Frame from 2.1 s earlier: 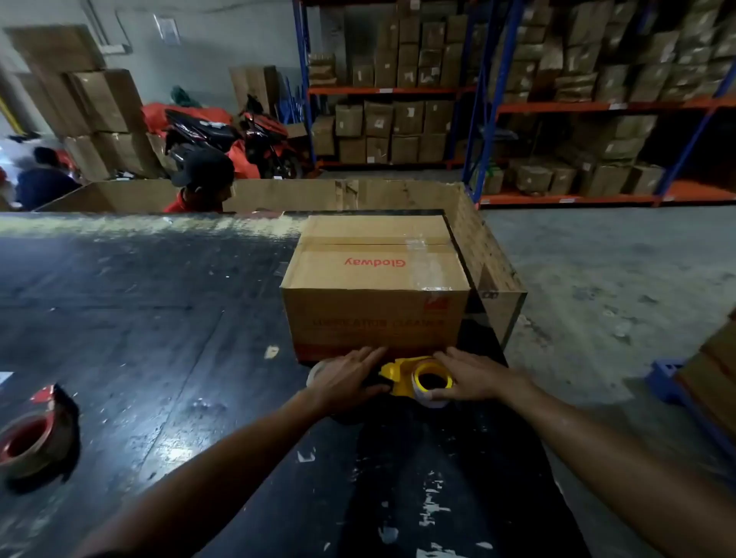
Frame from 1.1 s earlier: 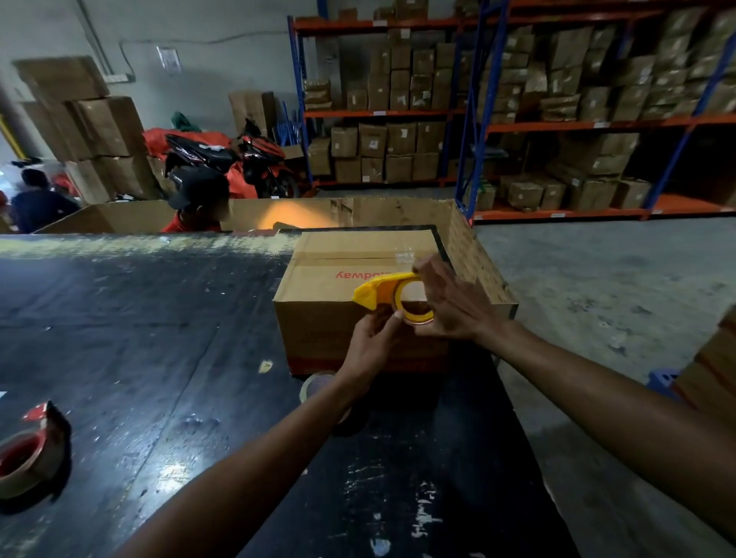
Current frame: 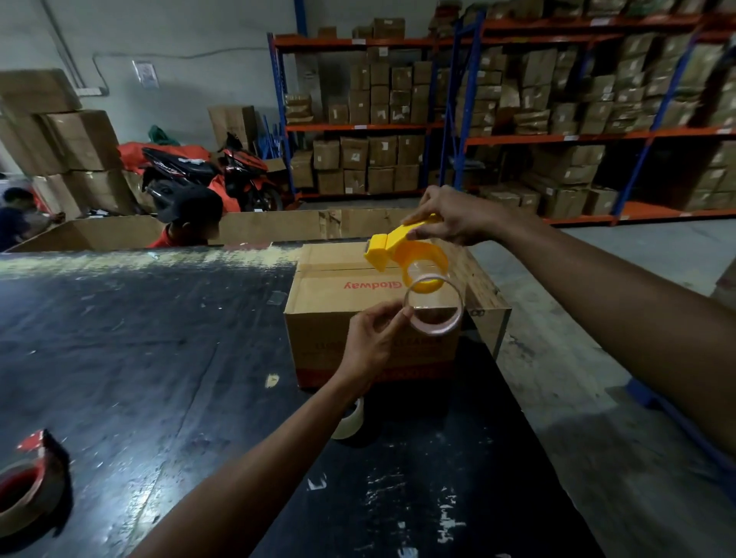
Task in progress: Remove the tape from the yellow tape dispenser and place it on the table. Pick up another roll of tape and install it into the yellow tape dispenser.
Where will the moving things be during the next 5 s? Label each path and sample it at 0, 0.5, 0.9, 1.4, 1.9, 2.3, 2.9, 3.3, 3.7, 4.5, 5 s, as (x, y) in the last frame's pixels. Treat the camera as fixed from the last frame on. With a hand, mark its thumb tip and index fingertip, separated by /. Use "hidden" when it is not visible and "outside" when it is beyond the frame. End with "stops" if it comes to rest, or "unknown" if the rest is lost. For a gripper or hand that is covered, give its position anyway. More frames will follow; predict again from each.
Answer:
yellow tape dispenser: (407, 253) (399, 260) (394, 269) (372, 279) (362, 284) (369, 276) (391, 266) (392, 265) (393, 264) (383, 262) (371, 258)
nearly empty white tape roll: (434, 305) (428, 408) stops
full clear tape roll: (347, 418) (347, 418) (347, 398) (340, 401) (370, 308) (375, 298) (410, 280) (412, 279) (412, 278) (404, 276) (391, 271)
left hand: (408, 315)/(412, 306) (413, 397)/(405, 422) (377, 388)/(349, 367) (362, 421)/(325, 382) (388, 336)/(346, 286) (397, 324)/(349, 277) (377, 309)/(367, 284) (370, 300)/(369, 286) (375, 299)/(370, 288) (398, 314)/(371, 273) (411, 300)/(358, 251)
right hand: (409, 233)/(401, 222) (407, 231)/(400, 221) (399, 243)/(391, 234) (375, 253)/(369, 245) (371, 252)/(366, 249) (384, 260)/(375, 249) (402, 268)/(390, 262) (401, 267)/(387, 262) (399, 266)/(387, 260) (393, 264)/(385, 259) (379, 258)/(372, 251)

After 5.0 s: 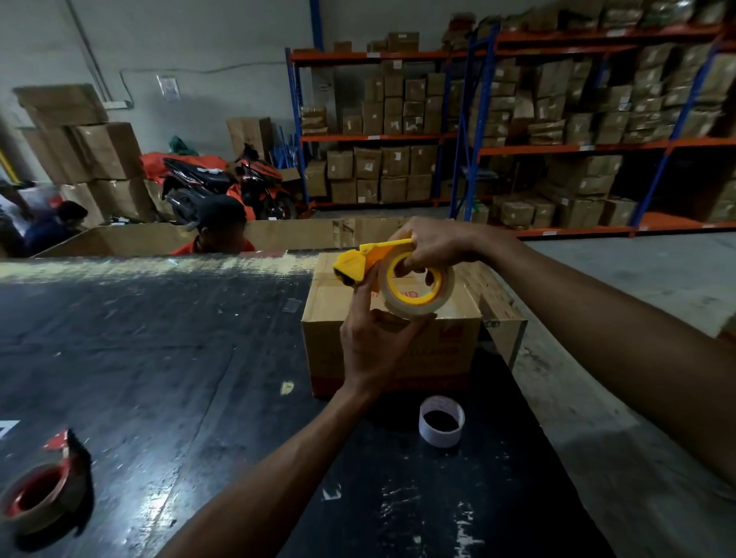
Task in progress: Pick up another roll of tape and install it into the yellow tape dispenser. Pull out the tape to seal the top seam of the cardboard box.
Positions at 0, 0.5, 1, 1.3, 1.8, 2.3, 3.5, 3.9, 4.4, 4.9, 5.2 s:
yellow tape dispenser: (389, 267) (379, 256) (381, 239) (386, 243) (386, 242) (390, 244) (430, 254) (449, 257) (463, 270) (448, 289) (435, 289)
full clear tape roll: (415, 282) (401, 274) (403, 260) (409, 261) (412, 258) (416, 264) (463, 271) (481, 274) (491, 293) (464, 327) (453, 327)
left hand: (429, 310)/(377, 260) (421, 308)/(362, 272) (420, 299)/(366, 254) (412, 302)/(372, 258) (389, 296)/(379, 281) (379, 293)/(381, 283) (374, 278)/(390, 279) (408, 285)/(416, 289) (430, 269)/(439, 276) (436, 261)/(440, 267) (426, 252)/(427, 255)
right hand: (397, 267)/(390, 261) (388, 260)/(381, 256) (390, 243)/(384, 244) (395, 243)/(389, 244) (394, 245)/(388, 241) (400, 248)/(395, 248) (446, 252)/(425, 230) (467, 258)/(441, 220) (469, 277)/(449, 234) (440, 284)/(458, 257) (427, 277)/(440, 269)

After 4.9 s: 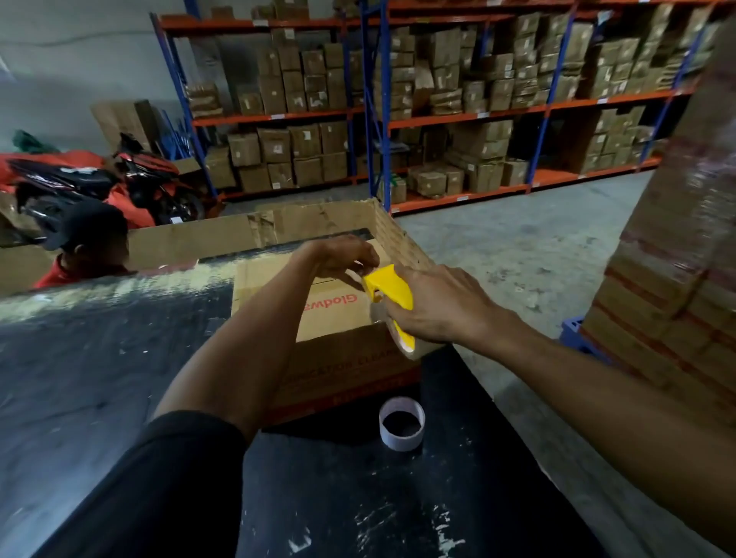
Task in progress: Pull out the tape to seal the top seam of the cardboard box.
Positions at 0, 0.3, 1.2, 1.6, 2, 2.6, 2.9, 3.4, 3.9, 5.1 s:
yellow tape dispenser: (392, 296) (378, 296) (369, 292) (368, 291) (369, 291) (373, 302) (374, 310) (379, 314) (387, 321) (321, 433)
full clear tape roll: (415, 335) (403, 336) (394, 315) (394, 314) (394, 311) (396, 316) (402, 328) (407, 337) (416, 344) (344, 445)
left hand: (372, 260)/(377, 266) (359, 249)/(360, 253) (358, 257)/(359, 257) (360, 257)/(338, 244) (349, 257)/(357, 251) (369, 292)/(363, 264) (373, 287)/(362, 264) (379, 293)/(375, 270) (384, 295)/(378, 269) (300, 292)/(294, 288)
right hand: (383, 293)/(396, 257) (367, 286)/(379, 272) (361, 279)/(375, 273) (360, 279)/(377, 275) (358, 280)/(377, 274) (363, 287)/(379, 275) (367, 298)/(388, 290) (373, 305)/(394, 298) (378, 308)/(400, 300) (329, 427)/(319, 414)

